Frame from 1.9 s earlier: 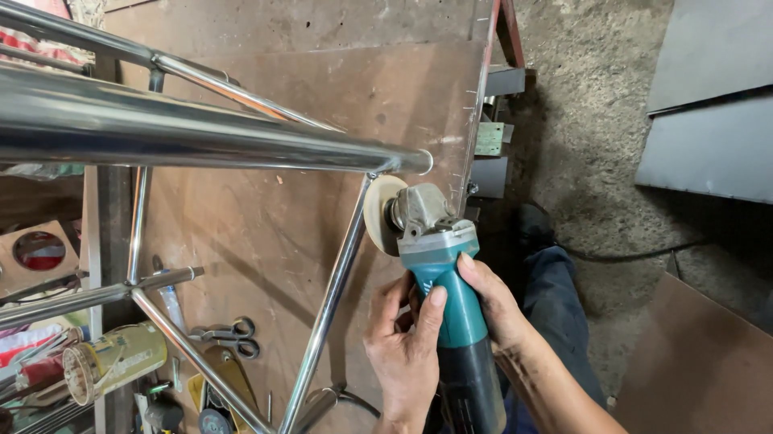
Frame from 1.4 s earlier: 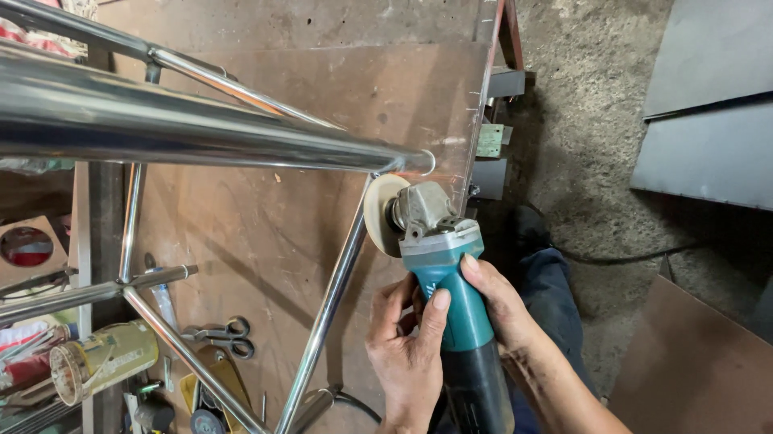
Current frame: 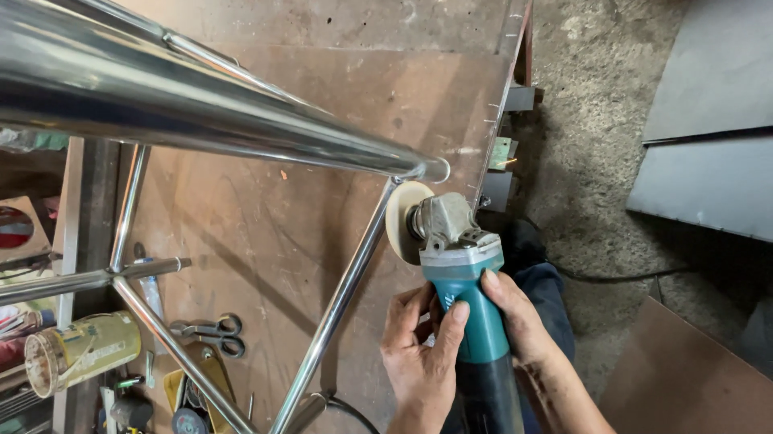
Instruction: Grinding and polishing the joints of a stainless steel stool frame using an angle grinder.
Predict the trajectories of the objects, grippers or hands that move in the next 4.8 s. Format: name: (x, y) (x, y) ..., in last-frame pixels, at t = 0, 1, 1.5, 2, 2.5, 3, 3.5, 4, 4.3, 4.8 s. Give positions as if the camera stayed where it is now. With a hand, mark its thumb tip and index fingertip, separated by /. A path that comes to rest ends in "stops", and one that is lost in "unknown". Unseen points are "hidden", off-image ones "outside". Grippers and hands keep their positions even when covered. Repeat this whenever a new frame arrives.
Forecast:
teal and black angle grinder: (465, 299) (486, 289) (445, 265) (419, 257) (418, 257) (449, 274) (436, 262) (408, 258) (406, 244) (406, 240)
left hand: (464, 311)/(441, 287) (448, 304)/(474, 286) (430, 287)/(457, 277) (411, 284)/(441, 273) (422, 284)/(457, 268) (462, 317)/(516, 274) (444, 298)/(496, 245) (415, 283)/(456, 232) (413, 282)/(443, 208) (411, 281)/(439, 198)
right hand: (493, 276)/(463, 279) (469, 306)/(477, 269) (435, 299)/(465, 254) (425, 297)/(443, 254) (418, 308)/(422, 261) (423, 323)/(428, 275) (418, 315)/(426, 271) (400, 313)/(398, 268) (406, 298)/(409, 254) (406, 295)/(409, 243)

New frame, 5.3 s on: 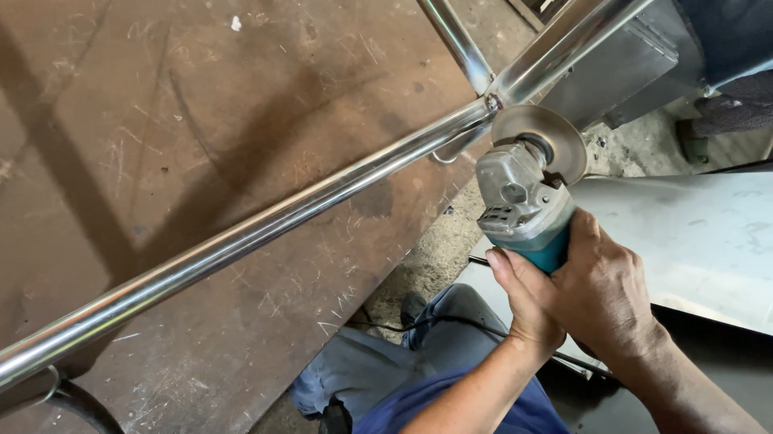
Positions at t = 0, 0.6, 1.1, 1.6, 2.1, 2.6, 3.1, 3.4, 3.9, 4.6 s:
teal and black angle grinder: (531, 221) (537, 219) (540, 222) (529, 226) (527, 228) (547, 249) (501, 295) (501, 278) (397, 314) outside
left hand: (488, 252)/(538, 209) (490, 252)/(553, 209) (494, 254)/(544, 217) (497, 260)/(519, 222) (493, 261)/(513, 223) (545, 309)/(511, 296) (469, 354)/(439, 343) (98, 418)/(131, 385) outside outside
right hand: (505, 263)/(569, 225) (508, 261)/(577, 225) (513, 263)/(571, 231) (511, 261)/(555, 228) (512, 262)/(553, 232) (544, 244)/(529, 244) (504, 281)/(484, 271) (499, 255)/(481, 267) (399, 313)/(373, 301) outside

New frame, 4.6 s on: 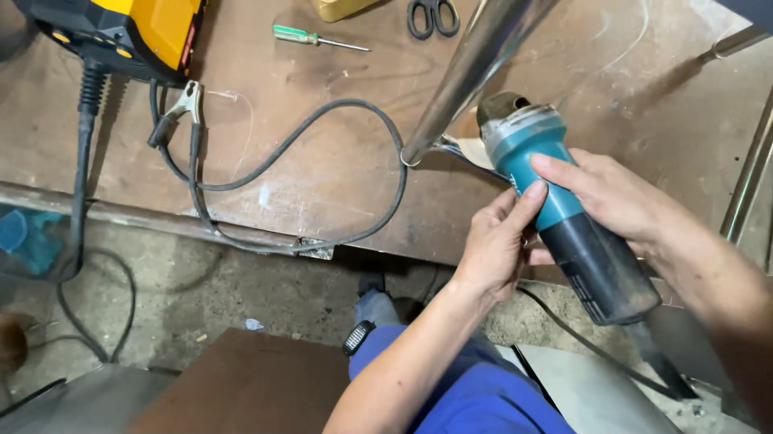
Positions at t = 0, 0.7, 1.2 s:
left hand: (538, 186)/(556, 186) (518, 175)/(540, 179) (521, 174)/(544, 178)
right hand: (542, 157)/(531, 175) (516, 144)/(516, 175) (523, 147)/(521, 175)

